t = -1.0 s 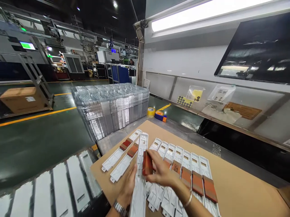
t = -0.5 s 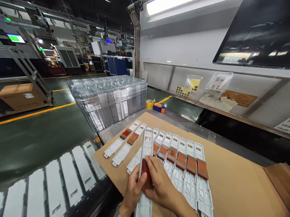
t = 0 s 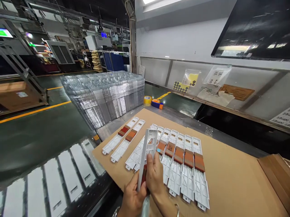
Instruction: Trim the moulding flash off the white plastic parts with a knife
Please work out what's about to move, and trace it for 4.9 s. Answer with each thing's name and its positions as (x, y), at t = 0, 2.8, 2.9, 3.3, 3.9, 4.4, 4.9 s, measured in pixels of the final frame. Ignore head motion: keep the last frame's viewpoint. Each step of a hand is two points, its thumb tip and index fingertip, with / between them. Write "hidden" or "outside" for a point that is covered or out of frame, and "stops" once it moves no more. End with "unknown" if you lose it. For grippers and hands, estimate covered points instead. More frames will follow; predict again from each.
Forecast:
white plastic panel: (147, 166) (136, 145) stops
brown taped block: (145, 174) (137, 140) stops
white plastic panel: (136, 153) hidden (157, 186) (153, 212) (151, 216) outside outside

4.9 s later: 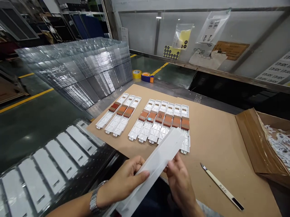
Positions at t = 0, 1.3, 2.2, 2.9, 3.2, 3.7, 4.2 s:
white plastic panel: (147, 174) (153, 167) (153, 166) (151, 166) (149, 165) (149, 166) (147, 166)
left hand: (152, 171)/(144, 174) (153, 171)/(152, 173) (152, 171)/(151, 173) (152, 170)/(151, 172) (149, 168)/(148, 170) stops
right hand: (170, 156)/(167, 146) (155, 160)/(158, 148) (154, 158)/(154, 150) (156, 152)/(151, 154) (156, 152)/(150, 151) (151, 153)/(147, 154) (151, 150)/(147, 158)

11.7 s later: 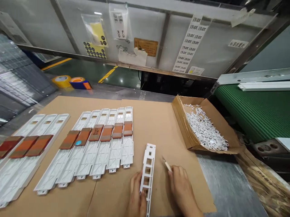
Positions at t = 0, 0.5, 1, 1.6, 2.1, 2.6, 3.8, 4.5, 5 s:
white slotted plastic strip: (147, 180) (150, 174) (151, 169) (150, 167) (150, 167) (150, 167) (150, 173) (151, 175) (153, 171)
craft knife: (169, 168) (166, 159) (160, 158) (158, 156) (158, 155) (165, 146) (183, 167) (171, 168) (162, 155)
left hand: (142, 188)/(143, 172) (149, 183)/(155, 164) (157, 179)/(154, 168) (156, 177)/(154, 167) (155, 176)/(154, 167) (156, 176)/(154, 168) (156, 189)/(159, 186) (149, 195)/(153, 177) (153, 184)/(153, 179)
right hand: (171, 170)/(169, 172) (170, 165)/(164, 158) (162, 159)/(161, 158) (160, 156)/(160, 159) (159, 152)/(162, 159) (161, 150)/(161, 151) (183, 171)/(178, 164) (172, 171)/(169, 164) (163, 156)/(161, 155)

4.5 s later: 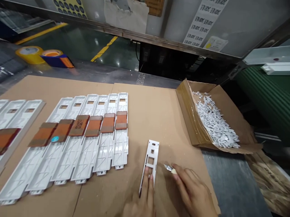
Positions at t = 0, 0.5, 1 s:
white slotted plastic strip: (149, 175) (151, 169) (151, 168)
craft knife: (174, 172) (163, 155) (162, 153)
left hand: (146, 197)/(151, 178) (151, 185)/(152, 180) (150, 183)/(153, 180)
right hand: (176, 176)/(171, 165) (165, 156)/(162, 153) (164, 154)/(161, 152)

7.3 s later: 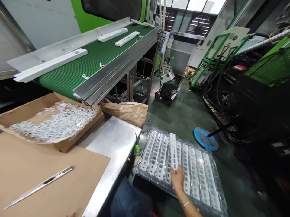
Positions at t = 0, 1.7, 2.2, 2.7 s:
white plastic panel: (53, 64) (68, 64) outside outside
right hand: (172, 166)/(175, 164) (22, 65)/(18, 57) unknown

